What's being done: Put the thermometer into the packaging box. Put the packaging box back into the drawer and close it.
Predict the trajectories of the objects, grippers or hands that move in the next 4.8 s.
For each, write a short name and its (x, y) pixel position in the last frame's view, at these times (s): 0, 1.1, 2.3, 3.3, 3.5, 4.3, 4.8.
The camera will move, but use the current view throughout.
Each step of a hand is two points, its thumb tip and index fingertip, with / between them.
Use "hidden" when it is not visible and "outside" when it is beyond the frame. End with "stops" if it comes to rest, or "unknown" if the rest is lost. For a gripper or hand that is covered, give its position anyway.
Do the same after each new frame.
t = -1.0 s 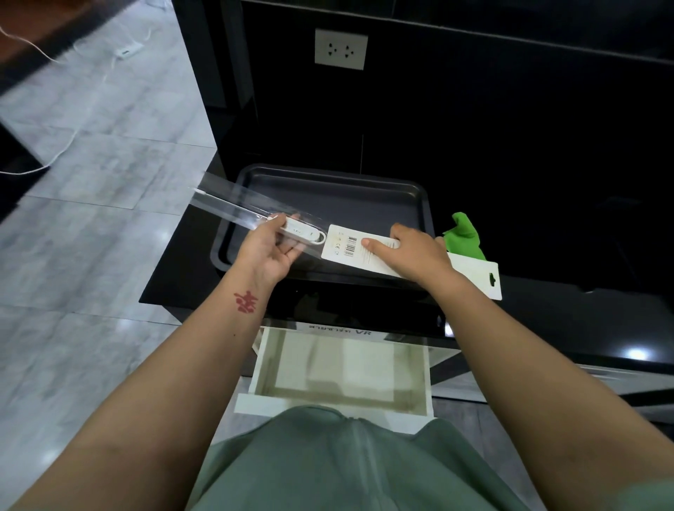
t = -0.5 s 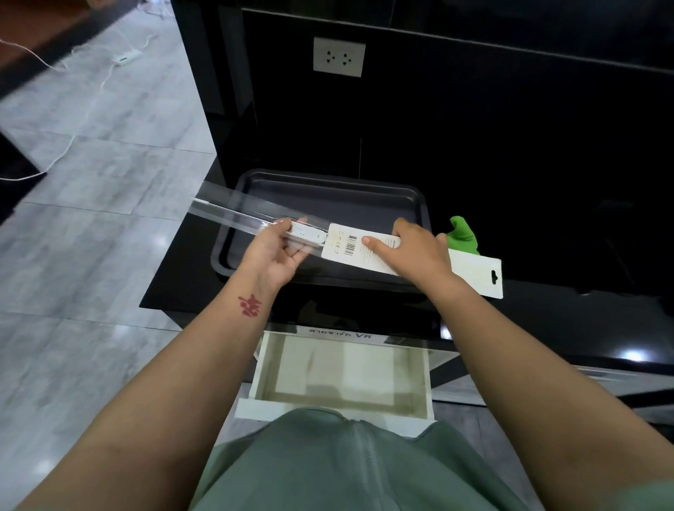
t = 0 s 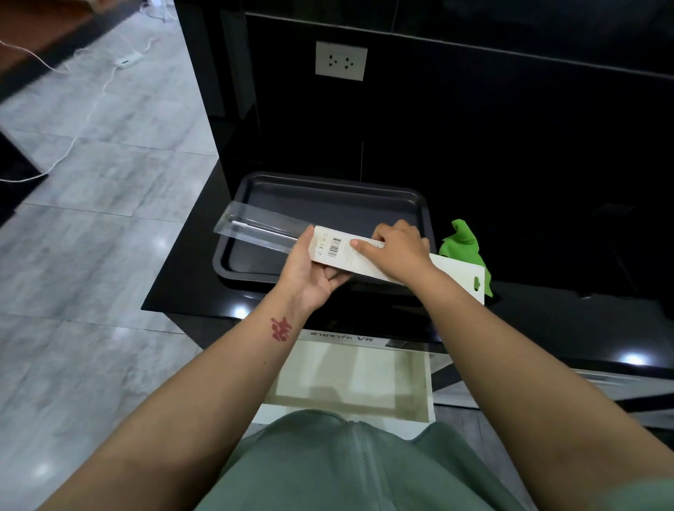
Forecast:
probe thermometer in clear plastic cover: (286, 236) (306, 238) hidden hidden hidden (323, 313) (337, 379)
white cardboard thermometer packaging: (396, 263) (394, 247) (365, 241) (336, 241) (318, 233) (315, 316) (333, 382)
left hand: (317, 228)/(341, 238) (235, 223)/(273, 221) (285, 216)/(309, 221) (304, 208)/(317, 226) (319, 202)/(331, 223) (289, 292)/(290, 297) (269, 385)/(246, 359)
right hand: (353, 239)/(374, 245) (410, 208)/(426, 204) (413, 228)/(427, 233) (359, 255)/(371, 248) (355, 252)/(354, 242) (369, 342)/(361, 295) (380, 413)/(375, 360)

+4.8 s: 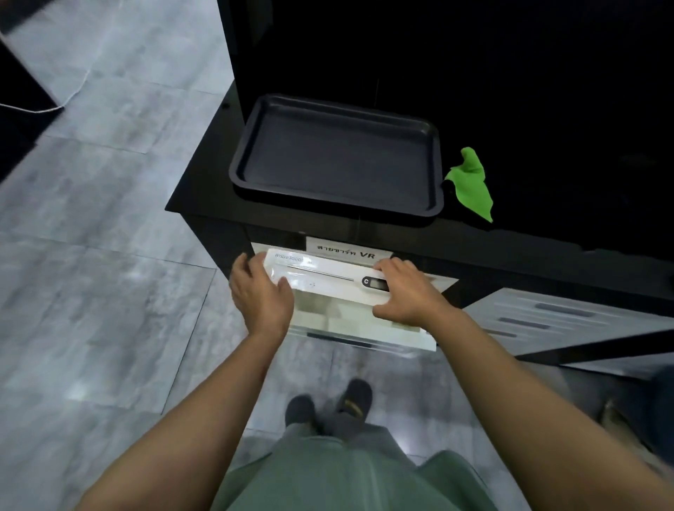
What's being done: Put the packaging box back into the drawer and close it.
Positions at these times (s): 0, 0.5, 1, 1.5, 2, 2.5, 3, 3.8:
probe thermometer in clear plastic cover: (339, 278) (348, 295) (343, 295) (342, 302) (341, 300) (341, 300) (341, 300) hidden
white cardboard thermometer packaging: (335, 279) (341, 293) (338, 294) (337, 301) (336, 301) (336, 301) (336, 301) hidden
white drawer: (342, 313) (342, 313) (342, 313) (342, 313) (342, 313) (342, 313) (343, 299) (341, 280)
left hand: (279, 278)/(258, 254) (322, 302)/(318, 281) (329, 295)/(319, 285) (330, 301)/(318, 290) (307, 298)/(280, 284) (286, 302)/(294, 306) (283, 290)/(294, 283) (285, 238)/(300, 241)
right hand: (375, 307)/(374, 266) (374, 320)/(376, 282) (363, 311)/(362, 281) (360, 315)/(362, 286) (373, 309)/(380, 286) (419, 254)/(436, 229) (412, 257)/(429, 233) (405, 260)/(428, 232)

